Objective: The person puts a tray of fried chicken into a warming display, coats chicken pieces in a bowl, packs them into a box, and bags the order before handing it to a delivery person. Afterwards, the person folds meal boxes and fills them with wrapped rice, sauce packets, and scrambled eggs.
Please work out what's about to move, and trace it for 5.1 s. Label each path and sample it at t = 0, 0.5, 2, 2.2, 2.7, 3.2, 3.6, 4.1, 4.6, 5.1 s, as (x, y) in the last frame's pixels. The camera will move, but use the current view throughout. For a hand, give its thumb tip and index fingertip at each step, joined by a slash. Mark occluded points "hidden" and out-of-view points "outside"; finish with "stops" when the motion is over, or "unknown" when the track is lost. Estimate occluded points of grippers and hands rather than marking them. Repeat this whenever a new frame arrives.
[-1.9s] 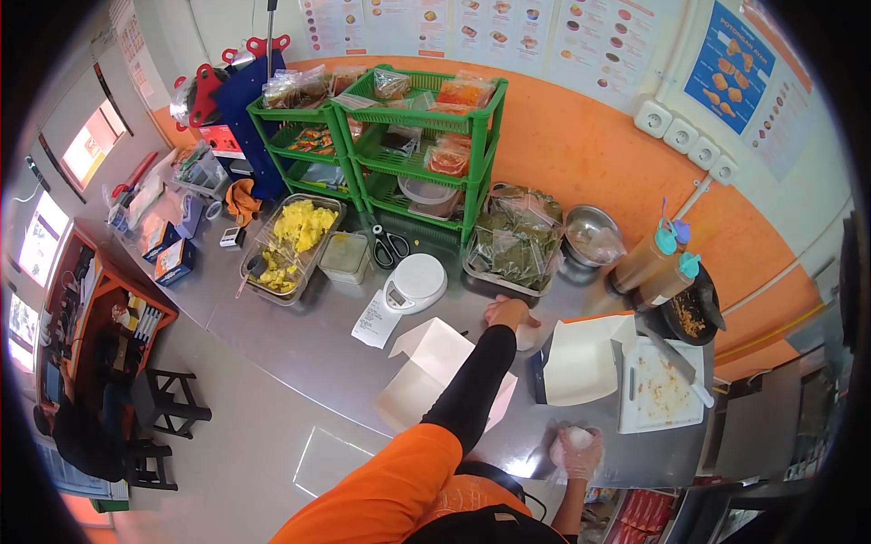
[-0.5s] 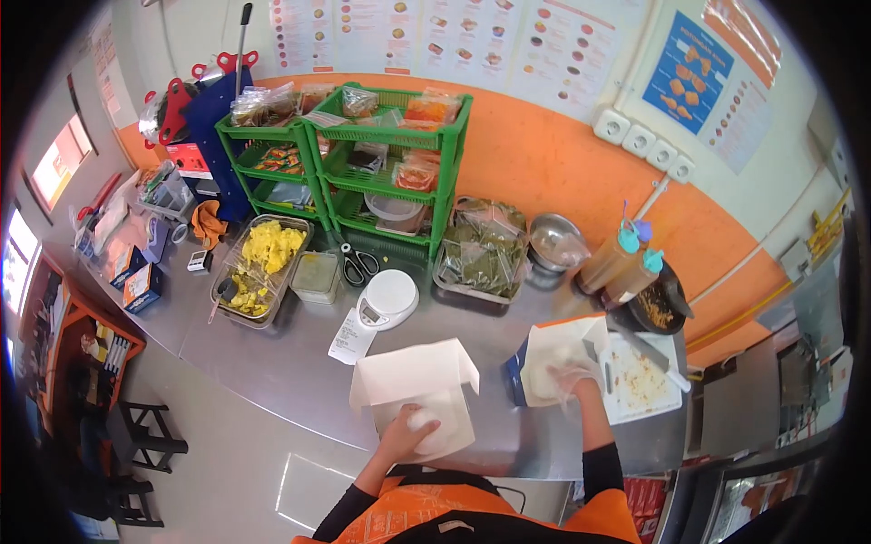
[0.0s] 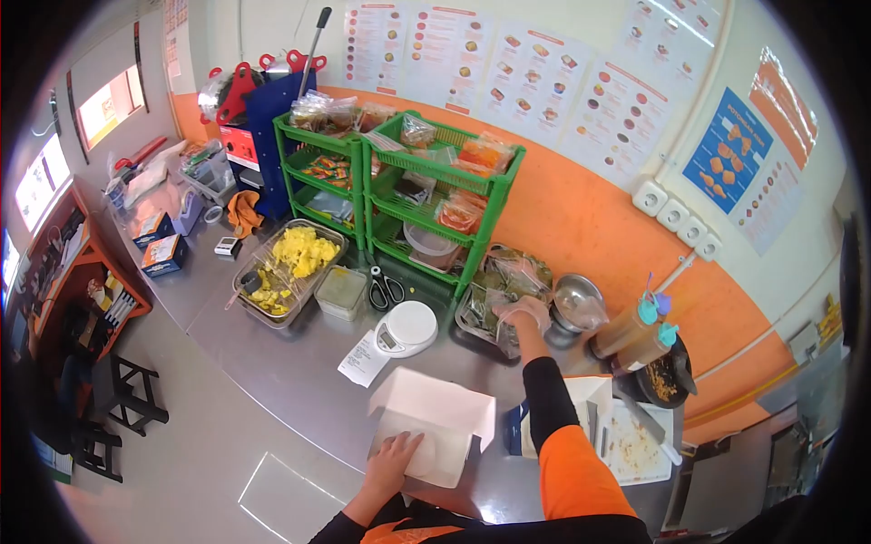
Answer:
green leaf packet in clear plastic: (498, 310) (504, 297) hidden (413, 416) stops
orange sauce packet: (485, 154) (485, 154) (485, 154) (485, 154) (482, 152) (494, 146) (484, 147) (562, 414) (550, 405) (548, 407)
dark brown sauce packet: hidden hidden (331, 114) (331, 114) (333, 110) (337, 101) (325, 84) (340, 401) (422, 421) (421, 423)
left hand: (406, 468)/(420, 432) (487, 363)/(467, 317) (413, 451)/(431, 426) (343, 459)/(381, 444) (325, 112)/(331, 97) (332, 87)/(332, 82) (317, 72)/(319, 68) (329, 379)/(338, 380) (418, 431)/(420, 418) (238, 317)/(238, 308)
right hand: (503, 310)/(521, 311) (522, 312)/(526, 309) (472, 356)/(480, 341) (433, 237)/(436, 225) (461, 163)/(473, 163) (489, 136)/(501, 138) (475, 137)/(482, 130) (572, 417)/(572, 414) (563, 417)/(566, 403) (294, 403)/(294, 409)

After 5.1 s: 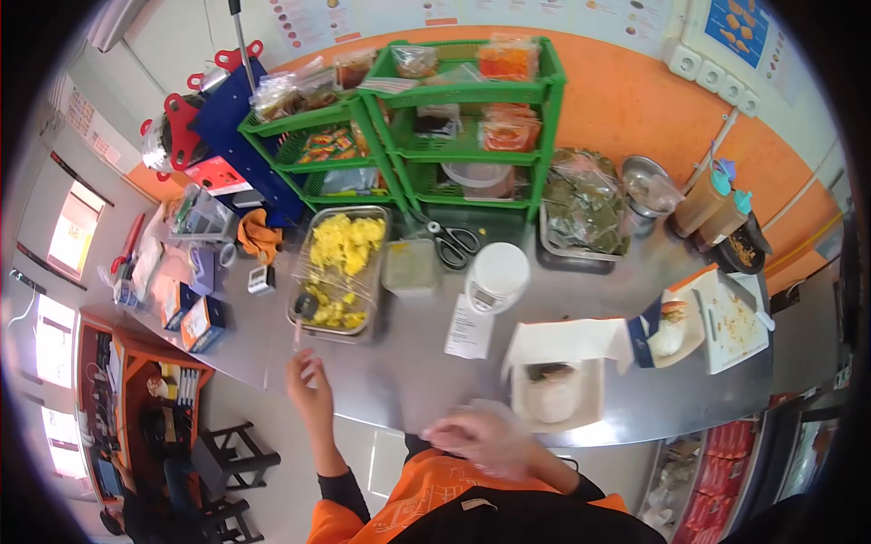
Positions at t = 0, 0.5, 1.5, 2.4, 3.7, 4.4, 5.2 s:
black measuring scoop: (305, 307) (302, 303) (323, 279) (308, 307) (317, 292) (506, 401) (545, 420)
clear plastic wrap sheet: (340, 267) (340, 258) (340, 261) (340, 260) (335, 259) (336, 264) (339, 294)
left hand: (317, 362)/(313, 352) (286, 301)/(289, 289) (289, 300)/(293, 287) (286, 298)/(294, 292) (275, 298)/(288, 296) (289, 307)/(292, 290) (288, 342)/(292, 326)
right hand: (441, 437)/(441, 439) (298, 323)/(305, 317) (307, 307)/(319, 307) (303, 320)/(310, 320) (305, 301)/(317, 276) (495, 416)/(504, 413) (527, 439)/(546, 438)

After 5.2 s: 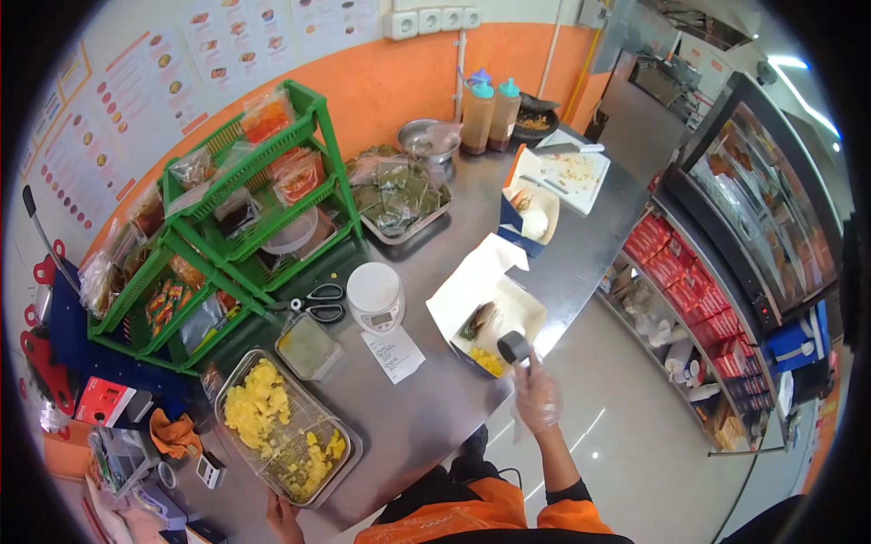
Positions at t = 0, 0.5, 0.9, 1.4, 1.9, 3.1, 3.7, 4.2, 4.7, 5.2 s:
black measuring scoop: (513, 347) (314, 441) (295, 486) (365, 438) (507, 346) (251, 424) (286, 462) (304, 497) (296, 483) (288, 496)
left hand: (280, 496)/(270, 481) (293, 503)/(282, 492) (282, 508)/(282, 495) (273, 502)/(268, 491) (272, 499)/(266, 488) (262, 464)/(250, 457) (247, 464)/(255, 466) stops
right hand: (518, 370)/(528, 356) (330, 463)/(329, 458) (309, 490)/(314, 487) (395, 432)/(393, 437) (519, 376)/(519, 368) (285, 442)/(280, 436) (316, 480)/(314, 468) (337, 501)/(336, 497) (317, 494)/(320, 479) (293, 511)/(296, 484)

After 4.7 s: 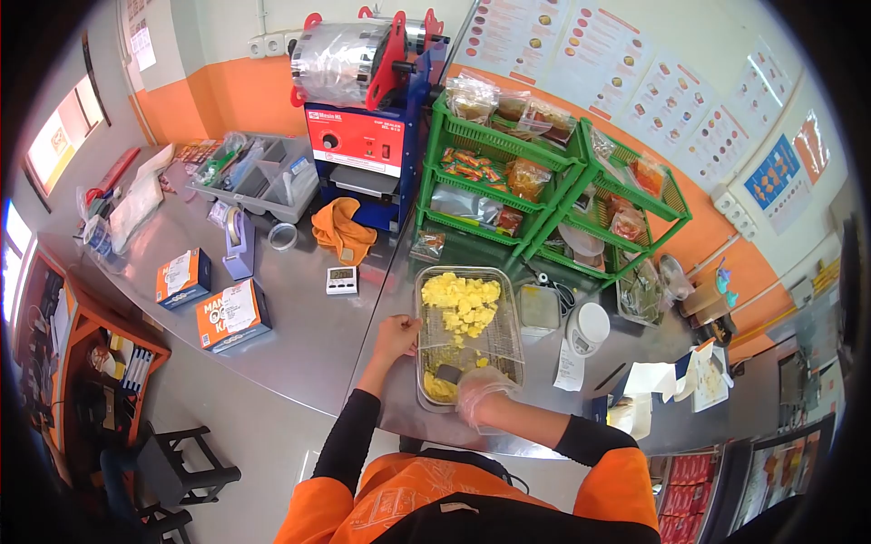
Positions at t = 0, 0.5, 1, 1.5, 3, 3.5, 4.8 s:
black measuring scoop: (449, 374) (436, 375) (456, 364) (451, 370) (691, 384) (708, 381) hidden
clear plastic wrap sheet: (467, 317) (467, 317) (466, 315) (468, 315) (487, 317) stops
sliding glass door of warming display: (782, 491) (782, 491) (782, 491) (782, 491) (782, 491) (782, 491) (797, 467)
left hand: (421, 320)/(418, 332) (420, 320)/(417, 331) (421, 317)/(416, 330) (421, 312)/(417, 327) (377, 416)/(372, 412) (454, 416)/(447, 402) (680, 427)/(672, 423)
right hand: (459, 396)/(472, 390) (428, 388)/(452, 375) (457, 362)/(471, 368) (457, 372)/(476, 371) (689, 393)/(698, 389) (700, 401)/(702, 394) (765, 482)/(774, 484)

